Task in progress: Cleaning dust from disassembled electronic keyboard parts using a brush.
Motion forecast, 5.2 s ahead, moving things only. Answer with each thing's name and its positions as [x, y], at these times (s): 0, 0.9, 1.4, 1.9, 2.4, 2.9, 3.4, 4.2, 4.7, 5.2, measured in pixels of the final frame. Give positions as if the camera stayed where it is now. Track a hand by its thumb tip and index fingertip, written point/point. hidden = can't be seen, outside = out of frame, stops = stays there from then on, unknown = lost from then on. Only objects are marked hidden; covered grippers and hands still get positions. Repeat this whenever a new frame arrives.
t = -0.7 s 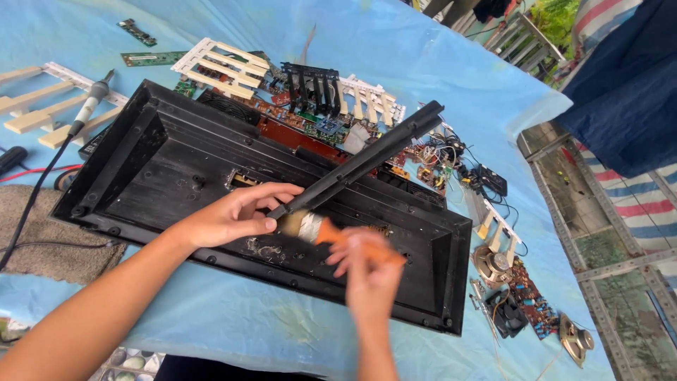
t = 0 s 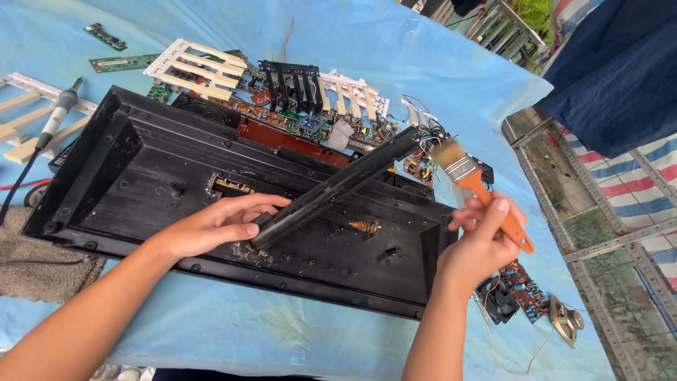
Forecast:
long black plastic cover strip: [336, 187] [341, 184] [326, 153] [336, 179] [333, 155] [343, 166] [354, 173] [356, 245] [378, 302] [419, 325]
orange-handled paintbrush: [479, 192] [323, 241] [325, 245] [447, 175] [328, 251] [339, 244] [496, 254] [477, 293] outside outside
left hand: [258, 226]/[286, 203] [259, 231]/[288, 205] [253, 223]/[279, 190] [254, 229]/[282, 201] [254, 224]/[279, 191] [257, 227]/[285, 196] [266, 236]/[289, 201] [284, 266]/[297, 212] [331, 312]/[356, 276] [380, 336]/[408, 310]
right hand: [491, 200]/[482, 196] [352, 229]/[344, 234] [355, 255]/[348, 250] [467, 198]/[454, 188] [359, 237]/[350, 240] [362, 250]/[353, 245] [510, 277]/[504, 261] [498, 303]/[491, 299] outside outside

